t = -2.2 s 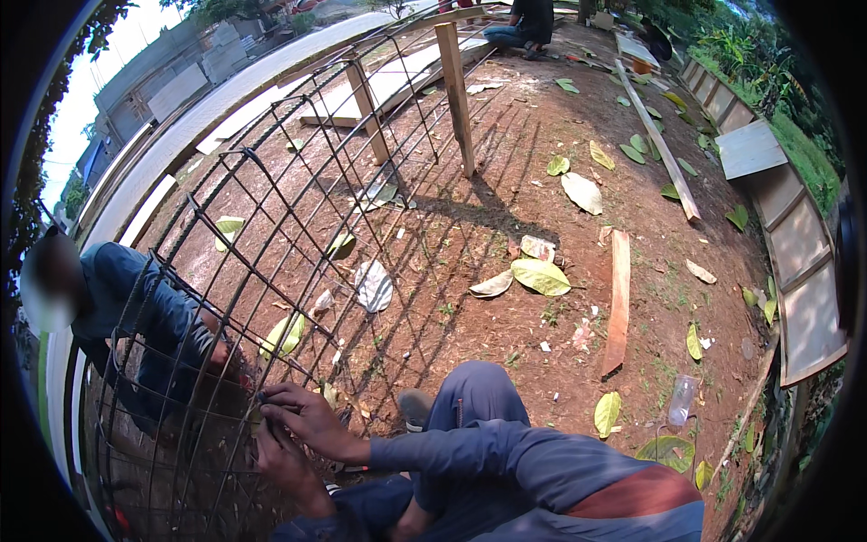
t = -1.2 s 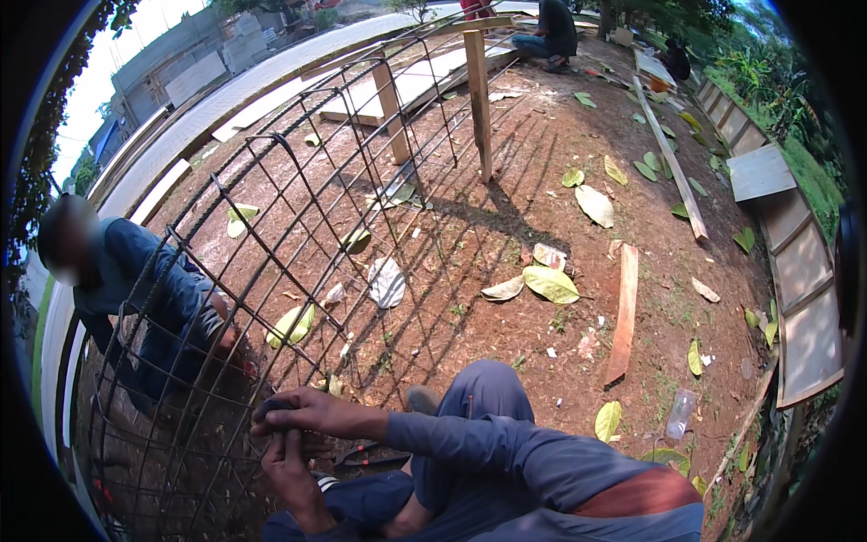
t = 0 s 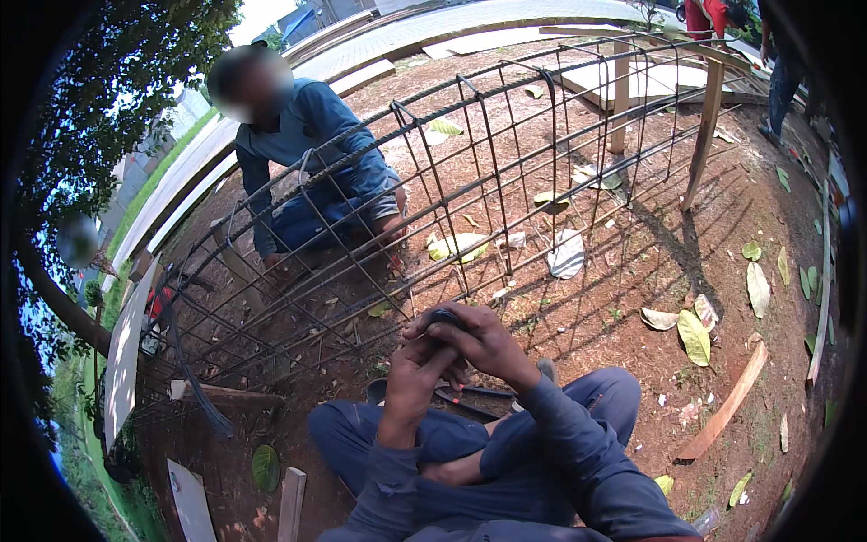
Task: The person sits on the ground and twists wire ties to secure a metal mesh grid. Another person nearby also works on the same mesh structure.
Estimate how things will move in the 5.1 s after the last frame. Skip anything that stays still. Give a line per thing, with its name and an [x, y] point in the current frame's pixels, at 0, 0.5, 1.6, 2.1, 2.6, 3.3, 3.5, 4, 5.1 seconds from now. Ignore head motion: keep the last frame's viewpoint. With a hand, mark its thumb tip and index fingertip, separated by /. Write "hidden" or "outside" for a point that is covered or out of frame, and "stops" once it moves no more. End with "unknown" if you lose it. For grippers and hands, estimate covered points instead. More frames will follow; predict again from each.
small coil of tie wire: [440, 320] [448, 315] [441, 314] [466, 310] [444, 318] [431, 366] [429, 371] [431, 344] [430, 324]
left hand: [448, 344]/[456, 347] [452, 344]/[461, 342] [391, 334]/[398, 330] [406, 340]/[410, 334] [410, 340]/[413, 334] [416, 384]/[423, 374] [416, 388]/[425, 379] [411, 355]/[405, 345] [434, 349]/[427, 340]
right hand: [432, 330]/[422, 321] [438, 321]/[426, 319] [455, 292]/[426, 296] [478, 281]/[456, 292] [456, 295]/[442, 317] [436, 358]/[422, 360] [429, 380]/[413, 362] [437, 335]/[415, 345] [439, 320]/[411, 316]

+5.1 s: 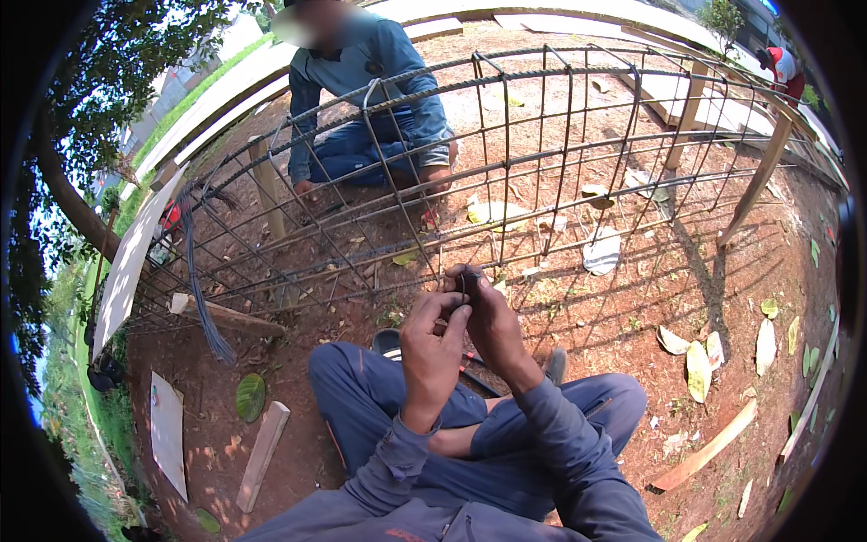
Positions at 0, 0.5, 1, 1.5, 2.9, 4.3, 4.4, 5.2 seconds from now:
small coil of tie wire: [467, 283] [477, 284] [490, 290] [469, 333] [506, 318] [506, 318] [506, 318] hidden
left hand: [465, 310]/[460, 300] [476, 312]/[476, 305] [494, 324]/[494, 311] [442, 293]/[468, 311] [464, 307]/[474, 321] [480, 357]/[472, 356] [479, 357]/[472, 354] [205, 322]/[216, 318]
right hand: [478, 282]/[448, 271] [488, 275]/[463, 287] [499, 264]/[481, 292] [475, 305]/[463, 329] [547, 272]/[558, 271] [688, 510]/[673, 518] [670, 504]/[650, 512] [216, 302]/[238, 302]

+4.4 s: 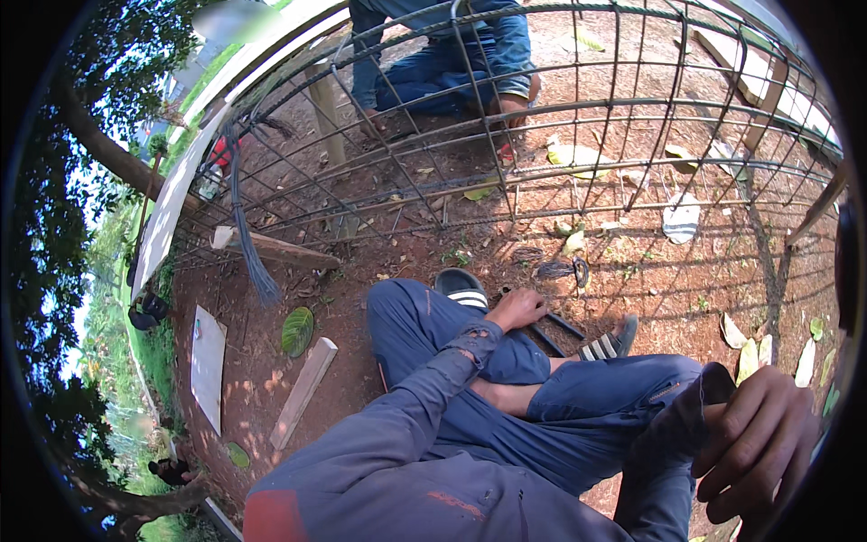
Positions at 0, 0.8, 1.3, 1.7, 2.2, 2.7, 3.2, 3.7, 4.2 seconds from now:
bundle of long tie wires: [240, 217] [240, 217] [237, 216] [233, 217] [227, 217] [223, 221] [220, 224] stops
left hand: [544, 310]/[537, 305] [251, 257]/[265, 252] [263, 233]/[273, 229] stops
right hand: [741, 526]/[720, 531] [264, 235]/[290, 235] [280, 230]/[299, 233] [268, 223]/[282, 229] [275, 214]/[284, 220] [264, 224]/[282, 227] [265, 229]/[284, 228] [271, 217]/[285, 223] [275, 217]/[285, 226]

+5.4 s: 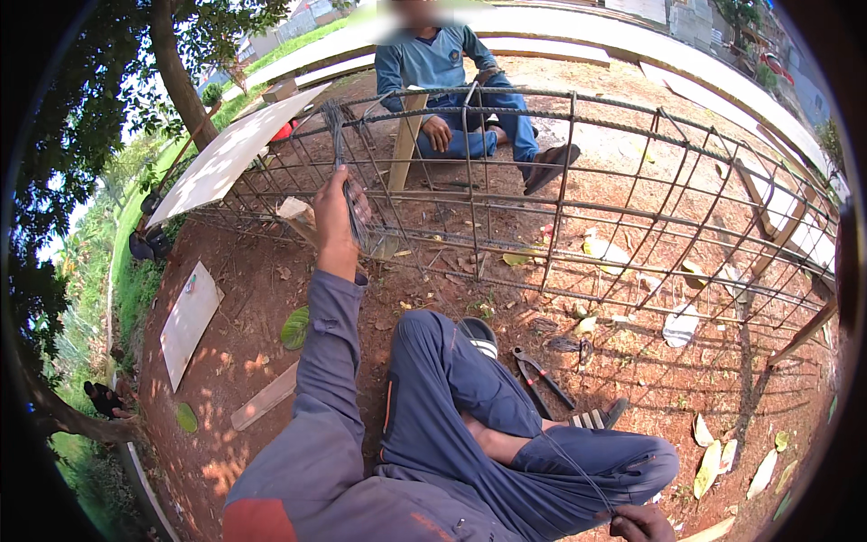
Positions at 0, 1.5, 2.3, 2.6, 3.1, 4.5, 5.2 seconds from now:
single strand of tie wire: [580, 472] hidden [756, 483] [630, 418] [472, 424] [506, 446] [487, 474]
dark slide sandal with white stripes: [596, 419] [596, 419] [596, 419] [596, 419] hidden [611, 412] [643, 403]
left hand: [344, 165]/[348, 179] [598, 439]/[608, 415] [525, 357]/[536, 355] [326, 356]/[336, 351] [315, 466]/[323, 455] [500, 453]/[509, 452] [477, 469]/[485, 474]

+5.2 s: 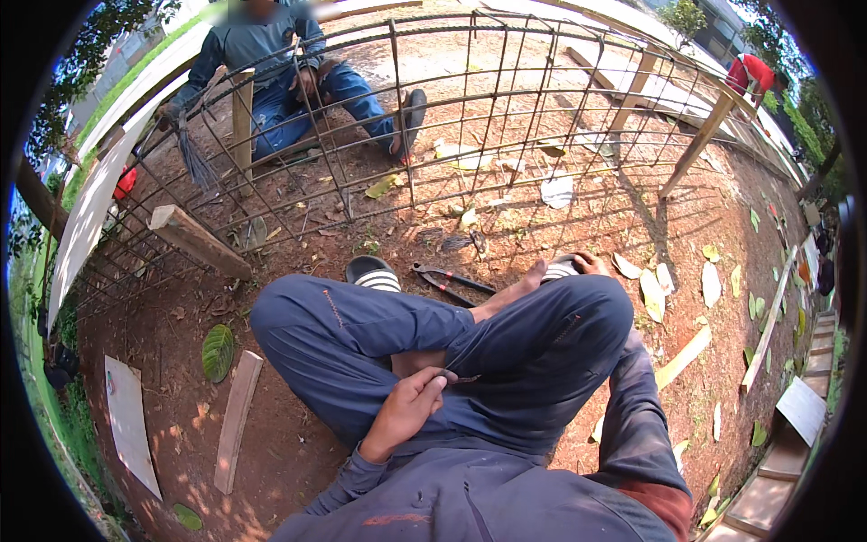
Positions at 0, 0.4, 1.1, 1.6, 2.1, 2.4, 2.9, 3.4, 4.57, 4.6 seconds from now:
single strand of tie wire: [458, 379] [436, 339] [436, 293] [442, 331] [436, 311] [445, 288] [433, 257] [431, 262] [427, 271] [426, 271]
left hand: [446, 379]/[456, 381] [431, 334]/[447, 342] [432, 293]/[444, 305] [436, 330]/[448, 342] [433, 313]/[447, 326] [441, 290]/[452, 300] [432, 277]/[439, 276] [426, 270]/[439, 273] [418, 284]/[411, 273] [416, 285]/[411, 273]
right hand: [576, 261]/[571, 257] [578, 299]/[573, 294] [585, 302]/[584, 298] [583, 335]/[583, 330] [580, 338]/[580, 332] [639, 264]/[638, 256] [444, 214]/[430, 206] [441, 233]/[430, 227] [438, 243]/[431, 224] [438, 243]/[431, 224]

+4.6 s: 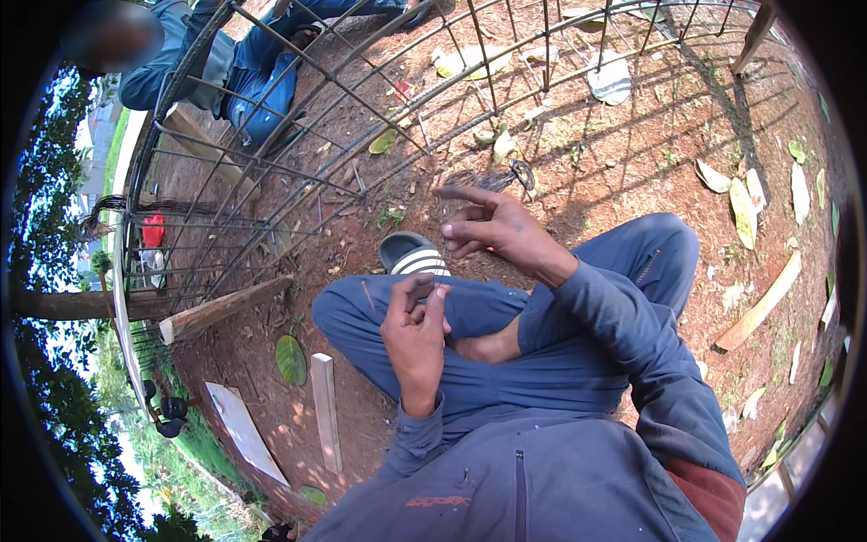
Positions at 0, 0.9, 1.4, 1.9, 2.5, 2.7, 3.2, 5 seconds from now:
single strand of tie wire: [446, 268] [442, 251] [447, 247] [444, 244] [446, 242] [446, 241] [449, 241] [481, 247]
left hand: [437, 292]/[428, 274] [430, 279]/[431, 270] [431, 279]/[430, 269] [437, 273]/[433, 262] [439, 265]/[438, 253] [438, 265]/[438, 252] [440, 259]/[444, 251] [488, 286]/[497, 292]
right hand: [449, 230]/[438, 194] [451, 216]/[441, 187] [456, 203]/[448, 192] [453, 213]/[446, 196] [455, 213]/[447, 204] [454, 215]/[446, 206] [454, 217]/[447, 208] [468, 197]/[456, 208]

